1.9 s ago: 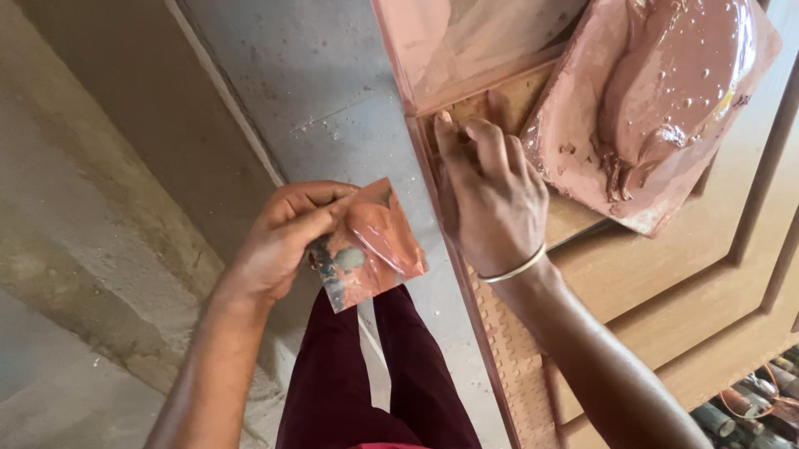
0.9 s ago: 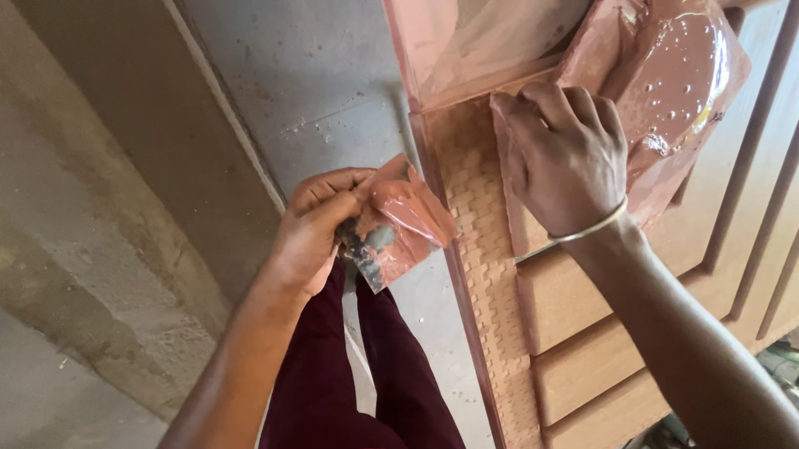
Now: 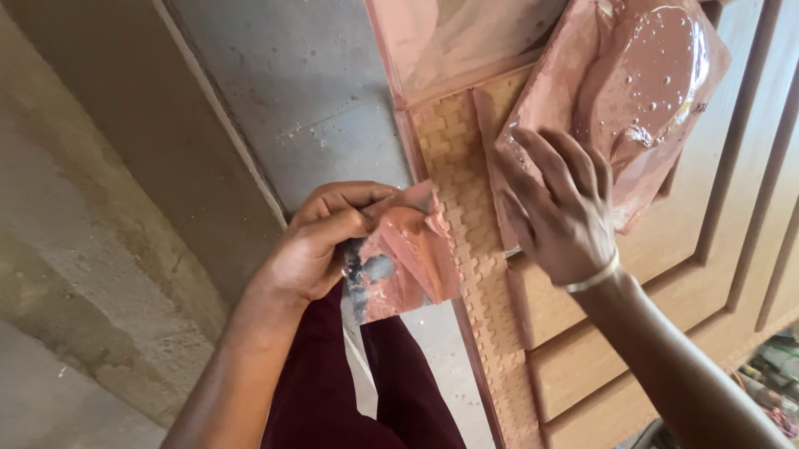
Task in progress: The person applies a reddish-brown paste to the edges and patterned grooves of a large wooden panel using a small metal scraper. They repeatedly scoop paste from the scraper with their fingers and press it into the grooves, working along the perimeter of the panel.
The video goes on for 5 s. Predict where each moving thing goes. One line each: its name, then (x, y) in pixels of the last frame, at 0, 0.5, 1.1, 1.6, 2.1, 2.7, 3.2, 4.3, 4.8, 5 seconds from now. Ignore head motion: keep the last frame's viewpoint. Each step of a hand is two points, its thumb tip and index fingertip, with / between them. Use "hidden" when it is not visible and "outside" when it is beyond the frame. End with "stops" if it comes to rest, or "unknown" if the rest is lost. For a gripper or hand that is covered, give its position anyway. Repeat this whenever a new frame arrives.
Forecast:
small metal scraper: (402, 254) (412, 266) (418, 228) (411, 249) (412, 255) (423, 271) (416, 283) (440, 322) (452, 330) (451, 350)
flat board with paste mound: (622, 110) (677, 88) (666, 88) stops
left hand: (364, 221)/(404, 199) (383, 238)/(421, 217) (390, 195)/(415, 196) (383, 220)/(410, 219) (387, 221)/(410, 223) (395, 237)/(419, 240) (383, 257)/(405, 250) (406, 301)/(433, 291) (418, 314)/(442, 300) (422, 329)/(451, 316)
right hand: (505, 189)/(503, 148) (566, 173)/(556, 147) (536, 190)/(508, 188) (485, 107)/(473, 77) (512, 130)/(475, 107) (534, 151)/(489, 130) (516, 191)/(485, 140) (526, 275)/(505, 224) (522, 277)/(504, 233) (531, 293)/(503, 251)

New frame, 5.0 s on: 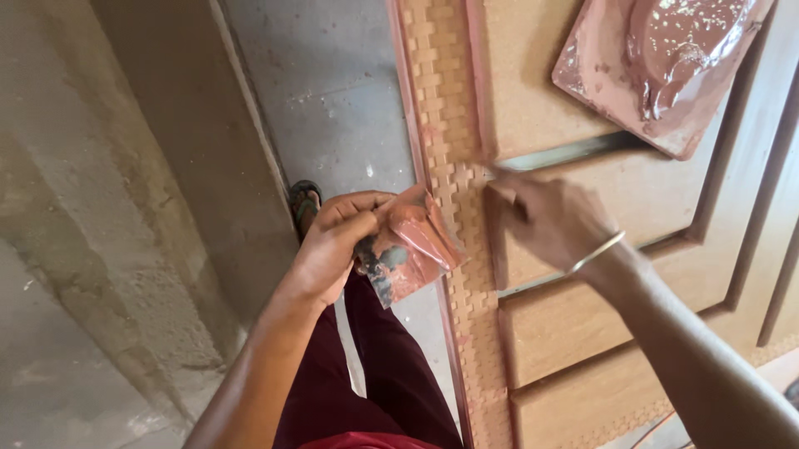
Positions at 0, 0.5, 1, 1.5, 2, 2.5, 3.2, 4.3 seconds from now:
small metal scraper: (408, 246) (438, 258) (386, 195) (375, 191) (421, 260) (454, 307) (432, 307) (432, 321)
left hand: (379, 217)/(412, 209) (411, 224)/(439, 215) (353, 163)/(392, 141) (346, 155)/(388, 153) (410, 212)/(445, 206) (424, 285)/(455, 268) (402, 293)/(427, 279) (399, 306)/(424, 293)
right hand: (502, 203)/(477, 155) (517, 235)/(490, 172) (482, 87)/outside (488, 156)/(473, 92) (514, 301)/(487, 240) (534, 366)/(508, 335) (512, 226)/(488, 202) (521, 296)/(492, 264)

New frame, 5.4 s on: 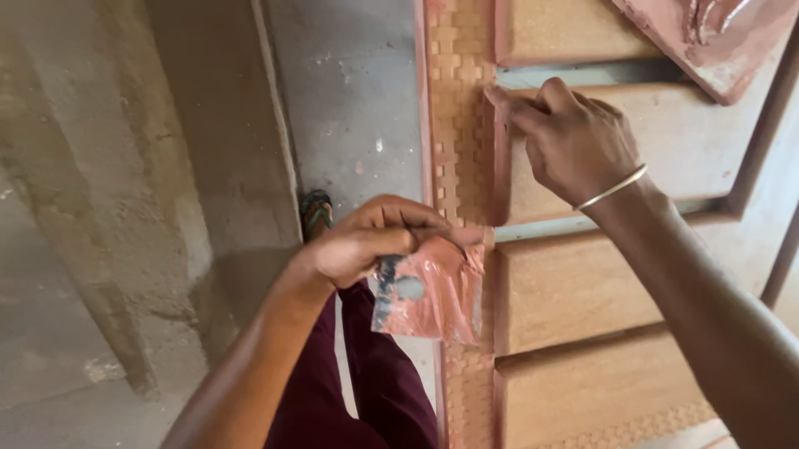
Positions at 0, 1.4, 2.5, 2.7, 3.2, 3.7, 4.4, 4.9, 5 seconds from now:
small metal scraper: (431, 286) (384, 273) (430, 324) (411, 340) (420, 357) (426, 384) (440, 431) (418, 437) (423, 431)
left hand: (414, 249)/(453, 240) (365, 236)/(412, 231) (402, 302)/(427, 287) (381, 322)/(411, 307) (391, 339)/(424, 323) (395, 363)/(420, 349) (420, 401)/(445, 387) (389, 409)/(431, 394) (395, 401)/(431, 384)
right hand: (535, 136)/(498, 100) (506, 251)/(492, 195) (536, 363)/(508, 343) (522, 297)/(503, 266) (508, 358)/(489, 312) (542, 330)/(503, 296) (502, 445)/(483, 406) (506, 298)/(497, 251) (501, 292)/(493, 247)

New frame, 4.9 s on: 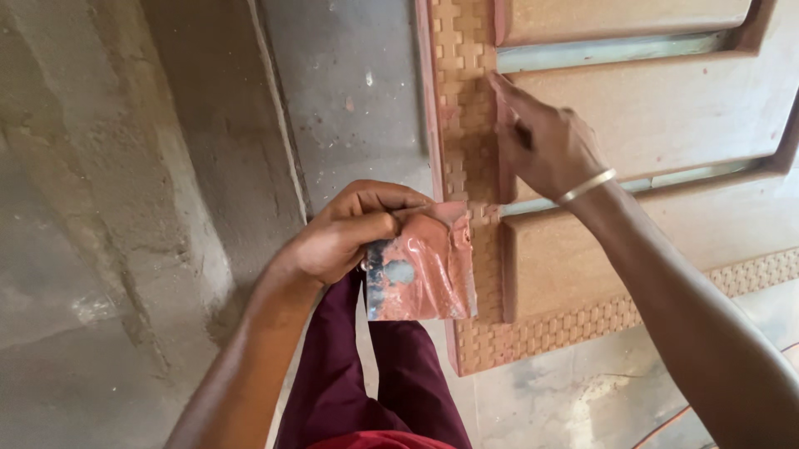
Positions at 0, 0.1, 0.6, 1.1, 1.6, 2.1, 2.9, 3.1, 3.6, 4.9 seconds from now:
small metal scraper: (422, 264) (428, 265) (416, 288) (384, 281) (420, 302) (456, 336) (452, 337) (442, 344) (445, 358) (437, 357)
left hand: (389, 235)/(433, 220) (395, 233)/(434, 217) (396, 256)/(427, 246) (362, 246)/(400, 234) (405, 267)/(437, 261) (450, 299)/(478, 295) (426, 314)/(451, 309) (417, 321)/(442, 315) (423, 338)/(444, 333) (412, 338)/(434, 335)
right hand: (511, 134)/(499, 76) (505, 129)/(494, 71) (526, 265)/(511, 204) (533, 170)/(514, 128) (569, 243)/(519, 210) (546, 346)/(515, 302) (529, 256)/(507, 233) (534, 290)/(502, 266) (569, 291)/(520, 257) (526, 334)/(508, 293)

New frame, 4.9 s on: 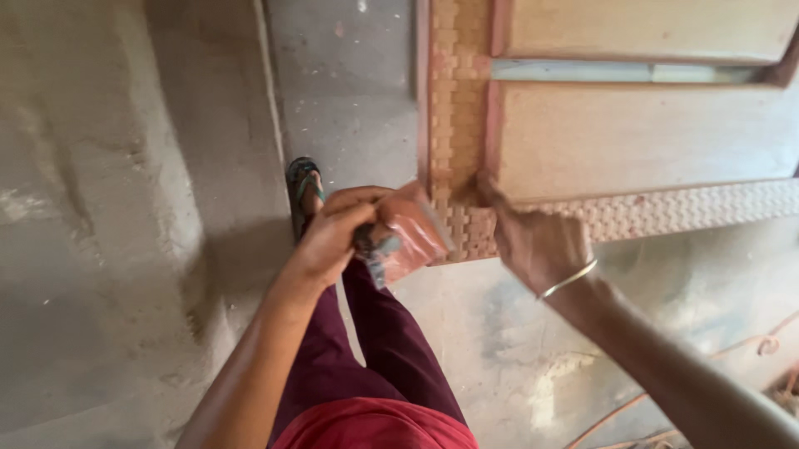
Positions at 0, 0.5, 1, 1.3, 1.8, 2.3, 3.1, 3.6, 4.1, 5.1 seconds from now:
small metal scraper: (403, 236) (416, 265) (410, 222) (436, 235) (395, 196) (422, 257) (602, 305) (687, 238) (732, 219) (707, 194)
left hand: (378, 212)/(402, 211) (405, 228)/(431, 213) (387, 191)/(414, 183) (421, 199)/(453, 195) (369, 164)/(408, 156) (408, 217)/(439, 211) (601, 272)/(616, 282) (690, 207)/(699, 209) (746, 184)/(745, 194) (725, 162)/(719, 170)
right hand: (503, 229)/(487, 183) (489, 277)/(462, 242) (531, 177)/(495, 153) (492, 245)/(475, 170) (490, 160)/(492, 79) (502, 284)/(489, 219) (627, 341)/(642, 287) (744, 276)/(753, 250) (747, 205)/(769, 189) (728, 217)/(741, 198)

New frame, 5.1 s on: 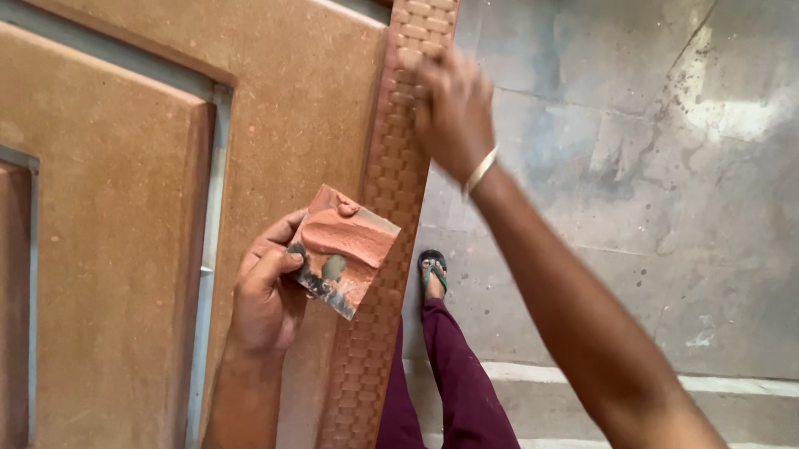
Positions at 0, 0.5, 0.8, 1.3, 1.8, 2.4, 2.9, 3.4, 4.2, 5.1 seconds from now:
small metal scraper: (342, 249) (316, 281) (299, 292) (403, 417) outside (357, 421) (307, 409) (285, 419) (262, 429) outside
left hand: (294, 255)/(322, 208) (273, 298)/(295, 245) (260, 309)/(284, 253) (353, 396)/(391, 354) outside/(459, 417) (324, 423)/(338, 383) (265, 419)/(293, 366) (245, 423)/(279, 367) (232, 445)/(263, 388) outside
right hand: (425, 95)/(401, 74) (393, 224)/(373, 224) (396, 186)/(369, 163) (452, 399)/(397, 384) outside outside (376, 288)/(354, 266) (377, 271)/(356, 259) outside/(324, 438) outside

